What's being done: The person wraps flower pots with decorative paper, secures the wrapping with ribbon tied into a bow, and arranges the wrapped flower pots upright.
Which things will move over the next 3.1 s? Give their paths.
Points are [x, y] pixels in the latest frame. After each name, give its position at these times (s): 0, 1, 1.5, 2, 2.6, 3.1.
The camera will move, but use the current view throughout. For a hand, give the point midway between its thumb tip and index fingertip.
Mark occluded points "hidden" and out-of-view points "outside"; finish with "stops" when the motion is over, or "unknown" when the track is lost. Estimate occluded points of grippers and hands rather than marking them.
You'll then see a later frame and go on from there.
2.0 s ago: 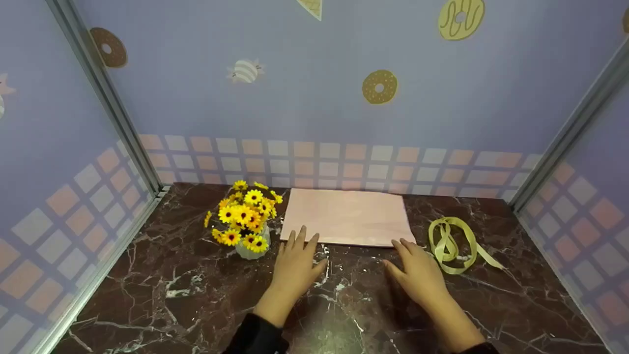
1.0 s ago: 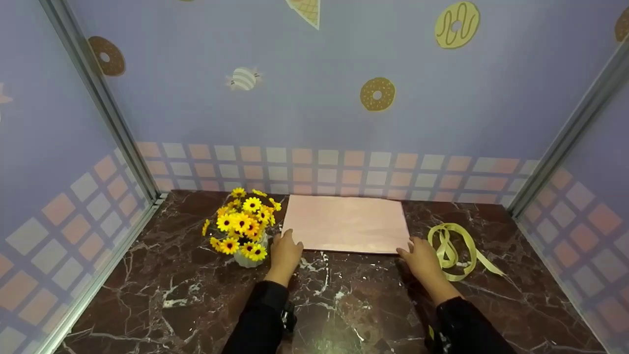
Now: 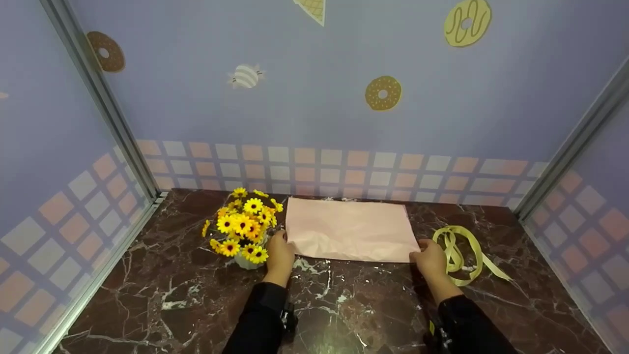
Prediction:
pink and purple wrapping paper: [351, 230] [357, 223] [356, 247] [356, 256] [355, 264] [351, 266]
left hand: [284, 233] [289, 243] [286, 235] [287, 238] [290, 257] [294, 268]
right hand: [413, 244] [419, 250] [419, 248] [420, 248] [410, 262] [404, 265]

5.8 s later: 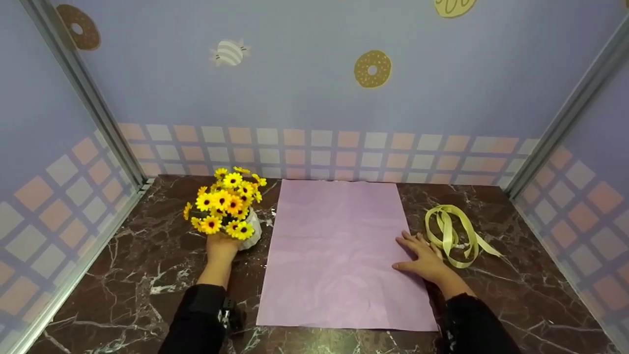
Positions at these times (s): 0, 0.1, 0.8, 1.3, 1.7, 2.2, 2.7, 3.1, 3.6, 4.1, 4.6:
white pot of yellow flowers: hidden [229, 208] [263, 206] [276, 211] stops
right hand: [391, 247] [391, 248] [391, 244] [346, 218] [315, 220] [304, 222] [301, 216] stops

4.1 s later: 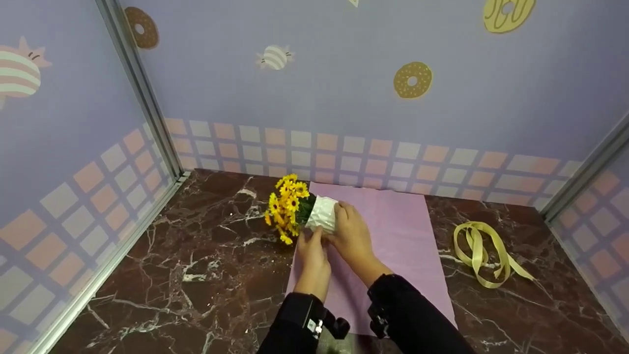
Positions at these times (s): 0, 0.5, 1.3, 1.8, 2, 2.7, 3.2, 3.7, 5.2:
white pot of yellow flowers: [302, 210] [304, 214] [303, 216] [300, 223] stops
left hand: [310, 224] [304, 229] [304, 230] [303, 235] [305, 236] [296, 235] [318, 212] [333, 226] [326, 222]
right hand: [327, 216] [328, 220] [329, 223] [326, 225] [323, 226] [325, 227] [331, 225] [383, 228] [417, 252]

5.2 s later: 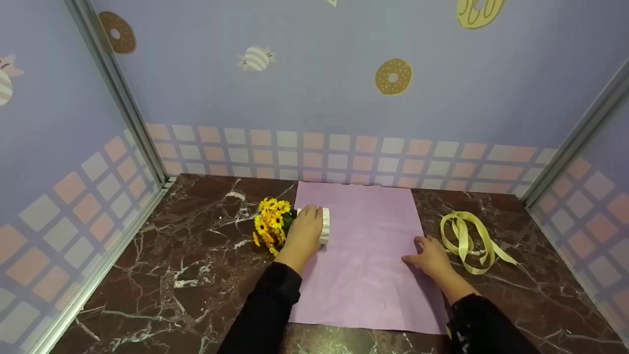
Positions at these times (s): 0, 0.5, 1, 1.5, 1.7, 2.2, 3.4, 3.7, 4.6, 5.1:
pink and purple wrapping paper: [359, 250] [359, 250] [358, 250] [361, 247] [362, 247] [363, 247] [340, 248] [339, 248] [329, 250] [323, 250]
left hand: [316, 220] [315, 218] [312, 217] [312, 216] [313, 216] [313, 215] [314, 214] [310, 205] [304, 264] [299, 269]
right hand: [406, 244] [406, 244] [407, 250] [414, 233] [414, 232] [406, 215] [329, 213] [326, 215] [311, 210] [306, 219]

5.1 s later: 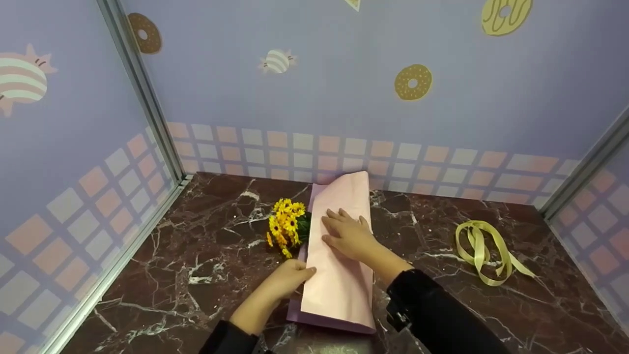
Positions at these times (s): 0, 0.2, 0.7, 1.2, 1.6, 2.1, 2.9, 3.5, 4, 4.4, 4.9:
pink and purple wrapping paper: [338, 254] [337, 253] [337, 251] [336, 253] [334, 255] [331, 254] [328, 251] [327, 249] [325, 251] [330, 250] [330, 250]
white pot of yellow flowers: [297, 227] [297, 227] [297, 227] [297, 227] [297, 220] [301, 216] [307, 210] [310, 208] [317, 205] stops
left hand: [313, 272] [310, 273] [306, 274] [297, 242] [321, 231] [328, 228] [326, 230] [318, 231] [312, 230] [319, 233] [320, 230]

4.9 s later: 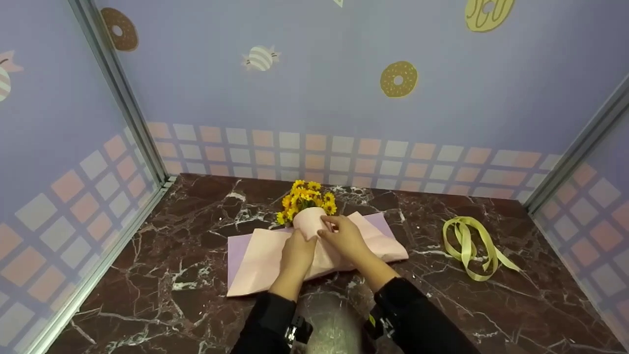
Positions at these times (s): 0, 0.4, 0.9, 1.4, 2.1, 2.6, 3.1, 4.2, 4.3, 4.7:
pink and purple wrapping paper: [318, 251] [316, 250] [314, 249] [324, 250] [364, 256] stops
white pot of yellow flowers: [308, 205] [311, 204] [313, 203] [321, 205] [360, 210] stops
left hand: [307, 231] [306, 227] [305, 229] [316, 232] [354, 236] [352, 238] [351, 236] [332, 233] [326, 231] [293, 238]
right hand: [318, 220] [317, 221] [319, 221] [329, 223] [369, 231] [359, 232] [355, 235] [349, 240] stops

